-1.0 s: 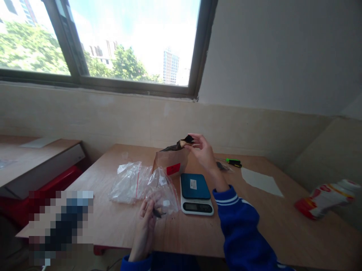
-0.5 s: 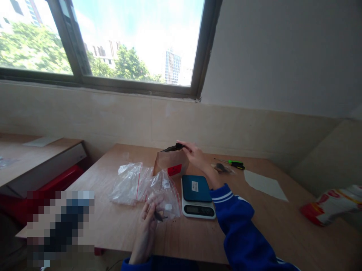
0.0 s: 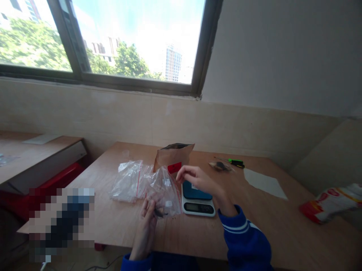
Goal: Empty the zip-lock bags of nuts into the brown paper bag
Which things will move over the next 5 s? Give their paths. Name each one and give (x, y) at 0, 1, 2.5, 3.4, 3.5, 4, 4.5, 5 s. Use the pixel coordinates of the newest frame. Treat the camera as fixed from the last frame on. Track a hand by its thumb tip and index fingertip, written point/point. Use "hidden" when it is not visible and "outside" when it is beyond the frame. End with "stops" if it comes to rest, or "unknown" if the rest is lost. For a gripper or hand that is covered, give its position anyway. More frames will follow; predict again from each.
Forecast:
clear zip-lock bag: (163, 194) (161, 200) (126, 179) (135, 181) (138, 182) hidden hidden hidden
clear zip-lock bag: (221, 166) (221, 166) (221, 166) (223, 164) (230, 163) (233, 226) (201, 216) (214, 210)
left hand: (155, 201)/(155, 193) (148, 200)/(150, 195) (110, 175)/(104, 173) (129, 182)/(132, 180) (131, 179)/(133, 176) (202, 223)/(202, 222) (196, 218)/(188, 224) (194, 215)/(186, 225)
right hand: (182, 174)/(176, 178) (163, 218)/(165, 212) (219, 174)/(220, 167) (223, 167)/(221, 163) (225, 165)/(226, 162) (227, 207)/(219, 199) (197, 209)/(191, 206) (213, 202)/(210, 206)

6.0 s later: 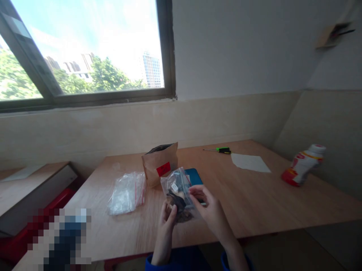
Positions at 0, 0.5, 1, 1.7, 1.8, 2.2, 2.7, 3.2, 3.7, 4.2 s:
brown paper bag with red label: (159, 163) (159, 163) (159, 163) (159, 163) (159, 163) (158, 163) (149, 162) stops
clear zip-lock bag: (179, 196) (167, 196) (160, 196) (159, 197) (160, 198) (162, 197) (159, 196) (157, 195) (156, 198) (155, 198)
handful of dark nut pieces: hidden (174, 194) (171, 140) hidden hidden hidden hidden hidden hidden hidden
handful of dark nut pieces: hidden hidden hidden hidden hidden hidden hidden (158, 198) (161, 186) (163, 149)
left hand: (174, 206)/(172, 197) (165, 206)/(164, 199) (152, 204)/(156, 197) (152, 203)/(155, 197) (152, 203)/(155, 197) (155, 203)/(158, 197) unknown
right hand: (191, 194)/(190, 191) (172, 203)/(170, 193) (171, 145)/(173, 134) (166, 147)/(163, 148) (167, 147)/(164, 149) (166, 147)/(167, 151) (168, 161)/(164, 164) (157, 202)/(153, 192) (162, 188)/(159, 183) (161, 150)/(156, 147)

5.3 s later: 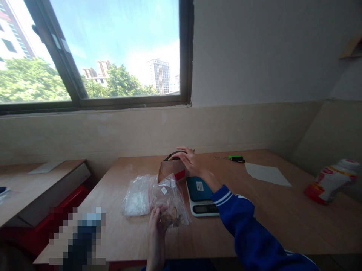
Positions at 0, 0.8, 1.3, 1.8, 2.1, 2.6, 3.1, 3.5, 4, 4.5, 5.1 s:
brown paper bag with red label: (172, 167) (177, 168) (177, 168) (177, 168) (177, 168) (171, 166) (176, 167) (176, 167) (177, 167) (171, 164) (186, 171)
clear zip-lock bag: (170, 203) (169, 199) (169, 196) (168, 198) (168, 200) (167, 196) (169, 197) (170, 195) (170, 195) (167, 195) (171, 188)
handful of brown nut pieces: hidden hidden hidden hidden (179, 198) (176, 157) (182, 148) (186, 155) hidden hidden hidden
left hand: (159, 210)/(163, 206) (158, 210)/(163, 200) (166, 211)/(162, 197) (169, 210)/(164, 199) (169, 210)/(164, 199) (166, 207)/(163, 200) (165, 207)/(163, 200) (167, 207)/(165, 199) (166, 208)/(163, 200) (162, 208)/(163, 199) (172, 196)/(172, 187)
right hand: (179, 154)/(172, 157) (183, 153)/(177, 155) (180, 196)/(177, 196) (179, 205)/(175, 205) (180, 207)/(178, 206) (175, 161)/(174, 161) (183, 147)/(181, 145) (186, 150)/(184, 155) (185, 154)/(182, 159) (179, 146)/(178, 148) (190, 175)/(187, 174)

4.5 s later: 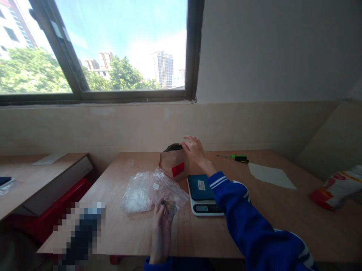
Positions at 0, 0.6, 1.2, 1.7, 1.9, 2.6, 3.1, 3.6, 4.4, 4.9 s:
brown paper bag with red label: (174, 163) (190, 173) (190, 173) (190, 173) (190, 173) (190, 173) (179, 165) (174, 161) (172, 161) (173, 167)
clear zip-lock bag: (168, 193) (173, 186) (175, 191) (179, 191) (177, 189) (174, 192) (149, 184) (143, 188) (143, 192) (143, 192)
handful of brown nut pieces: hidden hidden (176, 191) (180, 190) (190, 188) hidden hidden hidden hidden hidden
left hand: (163, 206)/(164, 197) (173, 195)/(174, 186) (173, 196)/(174, 184) (174, 192)/(176, 182) (171, 191)/(177, 182) (164, 193)/(166, 184) (141, 186)/(145, 184) (144, 189)/(140, 180) (151, 200)/(151, 191) (151, 200)/(150, 190)
right hand: (181, 144)/(181, 145) (193, 175)/(190, 173) (181, 197)/(176, 194) (182, 200)/(177, 194) (193, 191)/(189, 181) (196, 192)/(192, 168) (194, 158)/(188, 152) (182, 154)/(174, 149) (180, 152)/(172, 146) (180, 168)/(177, 160)

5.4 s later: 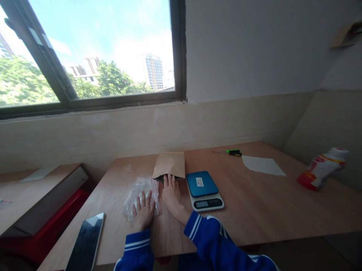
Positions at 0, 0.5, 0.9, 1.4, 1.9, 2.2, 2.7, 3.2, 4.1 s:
left hand: (151, 202)/(149, 193) (150, 204)/(149, 195) (149, 203)/(147, 194) (148, 203)/(145, 195) (146, 202)/(144, 192) (166, 195)/(166, 190) (197, 196)/(195, 188) (196, 201)/(196, 193) (170, 215)/(172, 209)
right hand: (166, 189)/(162, 176) (174, 227)/(167, 221) (232, 197)/(226, 195) (234, 204)/(228, 203) (233, 205)/(227, 206) (233, 206)/(226, 206) (233, 205)/(226, 203) (233, 206)/(227, 199) (232, 205)/(226, 199)

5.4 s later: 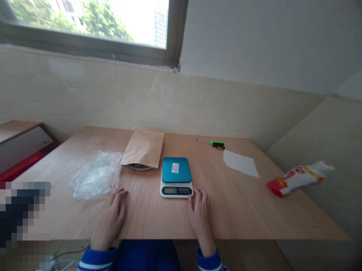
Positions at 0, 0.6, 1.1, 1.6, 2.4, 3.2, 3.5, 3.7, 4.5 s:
brown paper bag with red label: (144, 149) (144, 149) (144, 149) (144, 149) (142, 155) (142, 158) (140, 154) stops
single brown nut piece: hidden hidden hidden hidden hidden hidden hidden (125, 183) (169, 173)
left hand: (125, 201)/(128, 194) (122, 201)/(125, 194) (134, 176)/(134, 168) (134, 171)/(131, 167) (129, 171)/(129, 177) (130, 174)/(125, 182) (124, 172)/(122, 177) (124, 178)/(121, 184) (143, 181)/(144, 182)

